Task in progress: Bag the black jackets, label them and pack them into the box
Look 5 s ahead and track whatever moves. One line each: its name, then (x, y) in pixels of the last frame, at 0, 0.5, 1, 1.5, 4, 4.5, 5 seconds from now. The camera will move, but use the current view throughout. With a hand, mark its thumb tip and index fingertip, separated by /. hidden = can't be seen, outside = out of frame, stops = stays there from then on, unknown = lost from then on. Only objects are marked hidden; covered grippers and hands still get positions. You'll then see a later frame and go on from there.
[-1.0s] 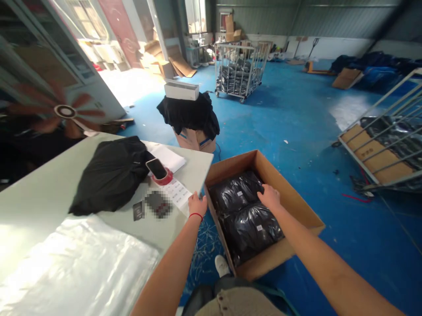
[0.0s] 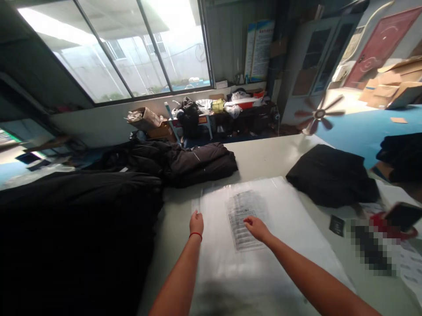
folded black zip jacket: (201, 160) (201, 160) (198, 165) (215, 200) (208, 243) (210, 245) (213, 243)
left hand: (200, 212)/(198, 207) (179, 174)/(181, 175) (177, 175)/(179, 176) (181, 221)/(186, 215) (172, 262)/(176, 262) (176, 259)/(180, 257) (179, 258)/(181, 261)
right hand: (245, 223)/(243, 222) (213, 165)/(213, 165) (213, 155)/(215, 157) (237, 205)/(239, 208) (209, 209)/(212, 202) (210, 217)/(214, 204) (215, 212)/(217, 209)

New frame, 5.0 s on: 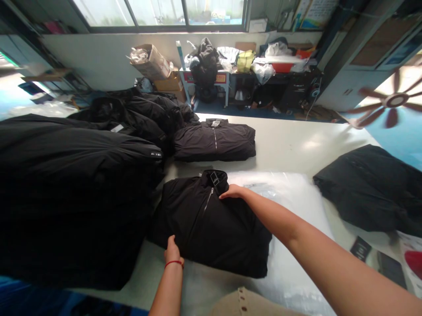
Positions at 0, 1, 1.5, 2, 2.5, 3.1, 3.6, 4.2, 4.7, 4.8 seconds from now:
folded black zip jacket: (211, 225) (263, 234) (257, 225) (260, 230) (263, 228) (261, 226) (259, 223) (259, 221) (258, 226) (256, 226)
left hand: (175, 236)/(177, 237) (257, 191)/(258, 182) (254, 277)/(258, 247) (278, 268)/(279, 254) (272, 251)/(264, 248) (265, 243)/(262, 244) (259, 244)/(261, 242) (261, 225)/(258, 224) (236, 217)/(233, 211) (212, 206)/(200, 201)
right hand: (220, 199)/(223, 195) (252, 286)/(249, 280) (270, 286)/(276, 268) (289, 270)/(286, 266) (281, 250)/(280, 247) (284, 253)/(279, 245) (276, 233)/(275, 229) (278, 217)/(282, 213) (288, 229)/(291, 219) (307, 224)/(322, 218)

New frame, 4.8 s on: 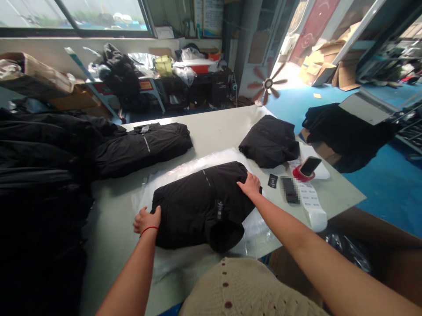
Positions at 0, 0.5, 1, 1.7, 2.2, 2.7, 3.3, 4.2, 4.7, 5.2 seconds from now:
folded black zip jacket: (203, 204) (205, 205) (205, 206) (221, 207) (247, 191) (266, 203) (263, 204) (256, 201) (259, 202) (233, 211)
clear plastic bag with printed text: (204, 209) (204, 209) (204, 209) (204, 209) (204, 209) (202, 196) (203, 200) (203, 198) (204, 197) hidden
left hand: (157, 206)/(145, 209) (162, 206)/(165, 210) (170, 211)/(165, 219) (222, 204)/(221, 192) (218, 240)/(211, 216) (218, 202)/(209, 193) (218, 214)/(219, 219) (220, 213)/(221, 212) (229, 219)/(221, 215) unknown
right hand: (239, 183)/(247, 174) (243, 176)/(244, 179) (241, 179)/(247, 179) (214, 190)/(223, 183) (252, 180)/(257, 173) (272, 193)/(278, 186) (271, 195)/(277, 188) (259, 199)/(267, 193) (263, 201)/(271, 194) (241, 218)/(241, 204)

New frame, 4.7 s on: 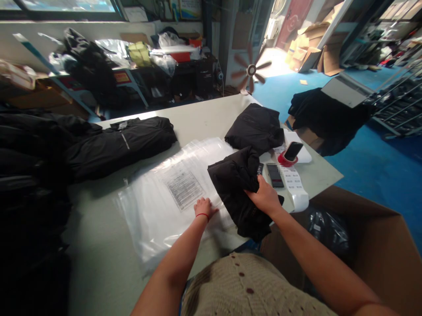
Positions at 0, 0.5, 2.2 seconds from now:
folded black zip jacket: (241, 190) (219, 202) hidden
clear plastic bag with printed text: (187, 190) hidden (181, 201)
right hand: (245, 189)/(253, 182) (227, 207)/(227, 194) unknown

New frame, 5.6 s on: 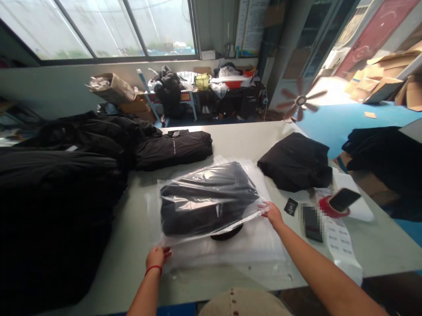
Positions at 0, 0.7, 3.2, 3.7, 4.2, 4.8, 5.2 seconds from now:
folded black zip jacket: (210, 202) (213, 206) (213, 211) (221, 212) (213, 211) stops
clear plastic bag with printed text: (210, 198) (213, 201) (214, 208) (221, 208) (214, 206) (214, 198) (215, 203)
right hand: (264, 203)/(262, 202) (232, 234)/(226, 221) unknown

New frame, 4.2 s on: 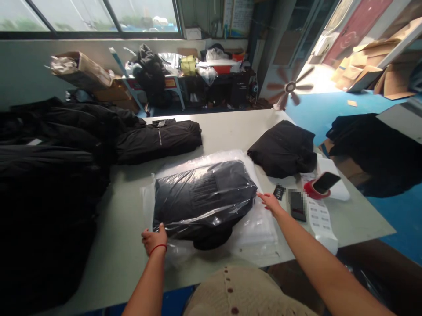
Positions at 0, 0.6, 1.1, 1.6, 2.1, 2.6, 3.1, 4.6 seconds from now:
left hand: (161, 222)/(149, 226) (197, 209)/(199, 209) (211, 249)/(216, 232) (213, 234)/(215, 226) (209, 236)/(209, 233) (213, 241)/(216, 228) (214, 243)/(216, 232) (205, 237)/(211, 231)
right hand: (256, 193)/(262, 194) (223, 225)/(216, 218) (217, 210)/(210, 211) (221, 229)/(211, 227) (222, 231)/(212, 222) (220, 213)/(209, 206) (220, 206)/(208, 199) (218, 216)/(207, 208)

